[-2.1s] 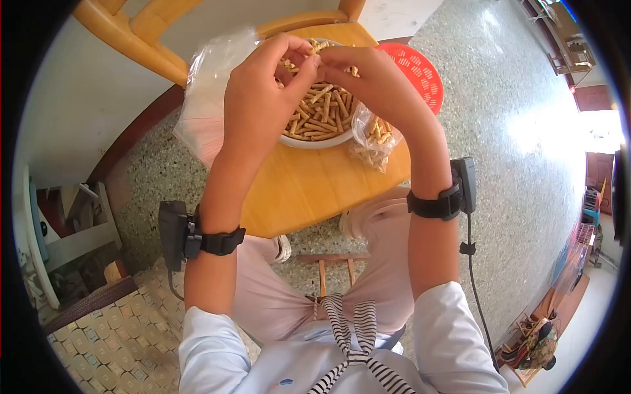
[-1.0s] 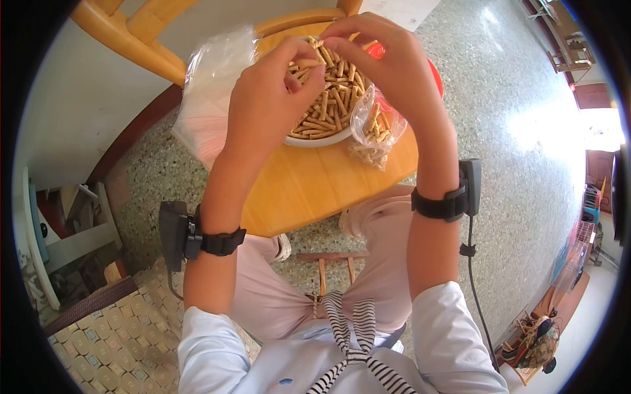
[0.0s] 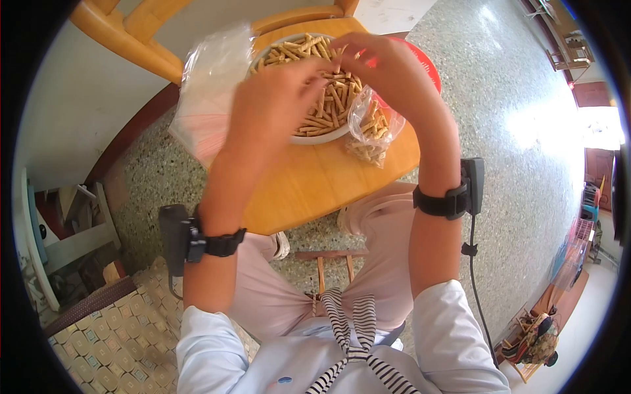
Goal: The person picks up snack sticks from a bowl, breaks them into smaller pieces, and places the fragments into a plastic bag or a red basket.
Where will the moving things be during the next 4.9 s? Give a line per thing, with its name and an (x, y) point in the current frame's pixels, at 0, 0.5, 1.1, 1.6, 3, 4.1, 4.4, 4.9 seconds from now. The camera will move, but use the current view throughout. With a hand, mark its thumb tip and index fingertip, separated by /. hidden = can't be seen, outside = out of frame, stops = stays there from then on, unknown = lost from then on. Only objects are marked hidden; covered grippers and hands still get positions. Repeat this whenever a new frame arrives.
tan snack stick: hidden hidden (301, 66) (310, 45) hidden hidden hidden hidden
tan snack stick: hidden hidden hidden hidden hidden hidden (314, 64) (328, 54)
left hand: (324, 92)/(327, 74) (266, 100)/(276, 91) (297, 82)/(291, 65) (300, 66)/(290, 56) (302, 106)/(305, 88) (324, 88)/(315, 71) (314, 75)/(308, 66) (327, 65)/(320, 54)
right hand: (345, 55)/(342, 44) (323, 101)/(311, 87) (309, 68)/(309, 62) (323, 49)/(325, 38) (342, 86)/(335, 72) (324, 68)/(323, 57) (320, 60)/(321, 49) (324, 63)/(323, 52)

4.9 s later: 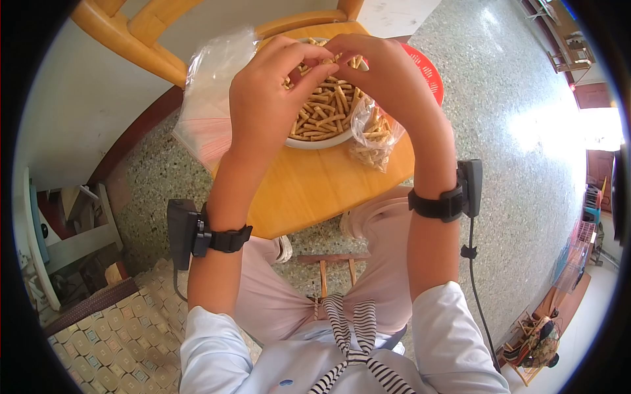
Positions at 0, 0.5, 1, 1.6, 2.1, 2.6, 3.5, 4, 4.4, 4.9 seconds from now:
tan snack stick: (332, 59) (328, 51) (365, 43) hidden hidden hidden hidden hidden hidden (386, 80)
tan snack stick: hidden hidden hidden hidden (247, 87) (282, 65) (306, 52) (299, 66) (303, 72) hidden
left hand: (331, 70)/(325, 59) (321, 70)/(311, 62) (333, 63)/(328, 53) (288, 59)/(297, 39) (249, 89)/(250, 78) (276, 72)/(279, 64) (302, 64)/(295, 51) (305, 72)/(295, 58) (306, 79)/(300, 63) (296, 95)/(297, 85)
right hand: (328, 68)/(327, 57) (333, 53)/(331, 41) (354, 45)/(354, 43) (375, 22)/(374, 33) (362, 28)/(361, 31) (332, 55)/(335, 48) (315, 58)/(316, 46) (304, 69)/(300, 57) (343, 38)/(346, 29) (387, 73)/(386, 63)

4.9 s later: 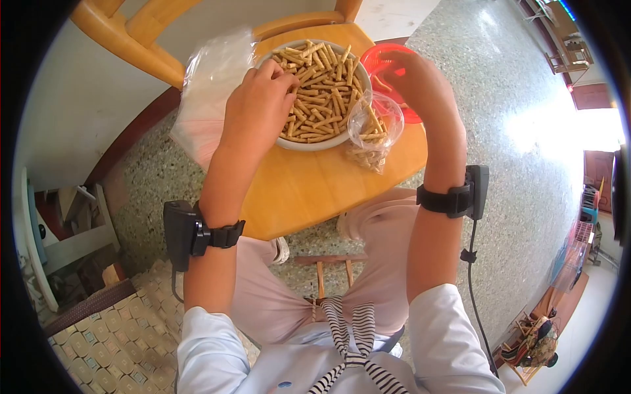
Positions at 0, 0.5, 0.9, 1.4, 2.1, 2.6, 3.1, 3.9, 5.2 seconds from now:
tan snack stick: hidden hidden (309, 70) (301, 46) (349, 73) (359, 121) stops
left hand: (293, 98)/(294, 87) (296, 89)/(295, 80) (311, 88)/(307, 71) (307, 62)/(303, 47) (358, 83)/(352, 64) (319, 112)/(324, 96) (316, 84)/(307, 82) (288, 115)/(292, 99) (302, 65)/(293, 58)
right hand: (384, 75)/(384, 65) (335, 96)/(329, 88) (308, 75)/(309, 64) (324, 51)/(324, 38) (364, 22)/(367, 16) (346, 65)/(345, 59) (320, 102)/(325, 95) (313, 114)/(311, 107) (332, 62)/(332, 50)

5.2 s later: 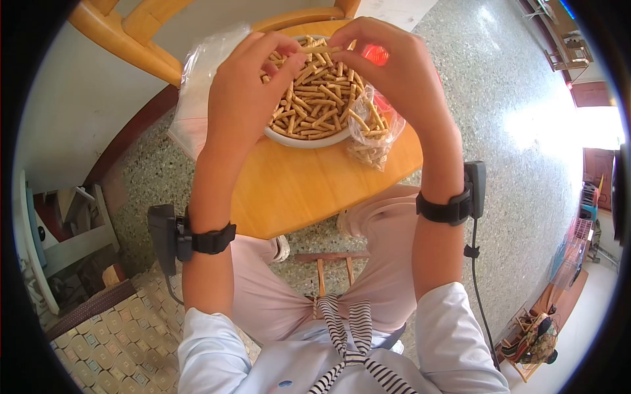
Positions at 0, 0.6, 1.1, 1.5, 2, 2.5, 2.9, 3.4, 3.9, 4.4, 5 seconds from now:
small clear plastic bag of snack sticks: (375, 130) (375, 130) (383, 126) (389, 117) (384, 121) stops
tan snack stick: (319, 49) (365, 89) hidden hidden hidden hidden hidden hidden hidden hidden hidden
tan snack stick: hidden hidden hidden hidden hidden hidden (324, 55) (337, 43) (338, 38) hidden hidden
left hand: (303, 61)/(294, 54) (356, 91)/(351, 80) (360, 121)/(352, 104) (366, 100)/(358, 94) (327, 102)/(323, 94) (324, 104)/(320, 95) (329, 63)/(321, 47) (321, 55)/(313, 46) (323, 55)/(315, 44) (327, 58)/(324, 46) (308, 103)/(318, 81)
right hand: (334, 57)/(334, 45) (381, 92)/(386, 72) (379, 88)/(387, 85) (389, 84)/(394, 82) (377, 68)/(385, 61) (366, 62)/(367, 55) (331, 70)/(329, 54) (342, 52)/(337, 37) (344, 50)/(343, 36) (379, 37)/(377, 33) (348, 68)/(343, 62)

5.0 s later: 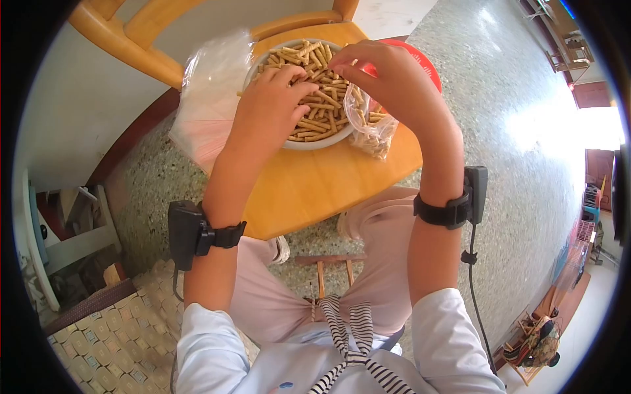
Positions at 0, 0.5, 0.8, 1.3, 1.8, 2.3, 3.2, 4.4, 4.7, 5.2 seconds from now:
tan snack stick: hidden (314, 84) (323, 61) (313, 49) (316, 50) hidden hidden hidden hidden hidden
left hand: (303, 104)/(313, 83) (306, 91)/(306, 82) (318, 68)/(316, 55) (310, 59)/(301, 47) (316, 63)/(305, 56) (359, 107)/(365, 91) (322, 83)/(320, 72) (311, 74)/(311, 51) (310, 77)/(309, 53) (316, 68)/(299, 58)
right hand: (340, 70)/(336, 64) (342, 69)/(339, 63) (335, 69)/(328, 56) (330, 55)/(328, 43) (314, 60)/(321, 49) (359, 63)/(355, 57) (354, 70)/(345, 56) (309, 78)/(313, 58) (312, 78)/(314, 62) (309, 70)/(304, 59)

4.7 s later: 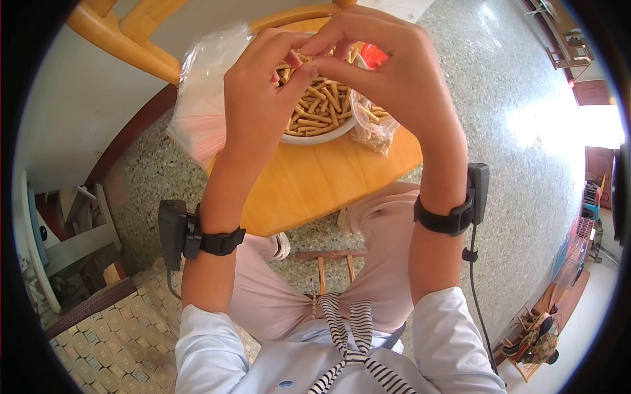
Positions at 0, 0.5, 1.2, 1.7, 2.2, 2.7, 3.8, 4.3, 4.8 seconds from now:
tan snack stick: (305, 57) (300, 53) (372, 60) (402, 67) (402, 67) (402, 67) (402, 67) hidden hidden
tan snack stick: hidden hidden hidden hidden (329, 43) (315, 33) hidden hidden hidden
left hand: (312, 70)/(311, 45) (318, 61)/(300, 51) (305, 109)/(314, 89) (310, 106)/(312, 98) (324, 59)/(317, 47) (312, 46)/(300, 34) (358, 94)/(366, 74) (303, 109)/(304, 94) (306, 101)/(303, 90)
right hand: (315, 70)/(317, 53) (311, 62)/(306, 50) (398, 45)/(389, 35) (413, 26)/(398, 13) (333, 66)/(325, 49) (338, 45)/(332, 32) outside (334, 44)/(333, 36) (336, 71)/(333, 52)

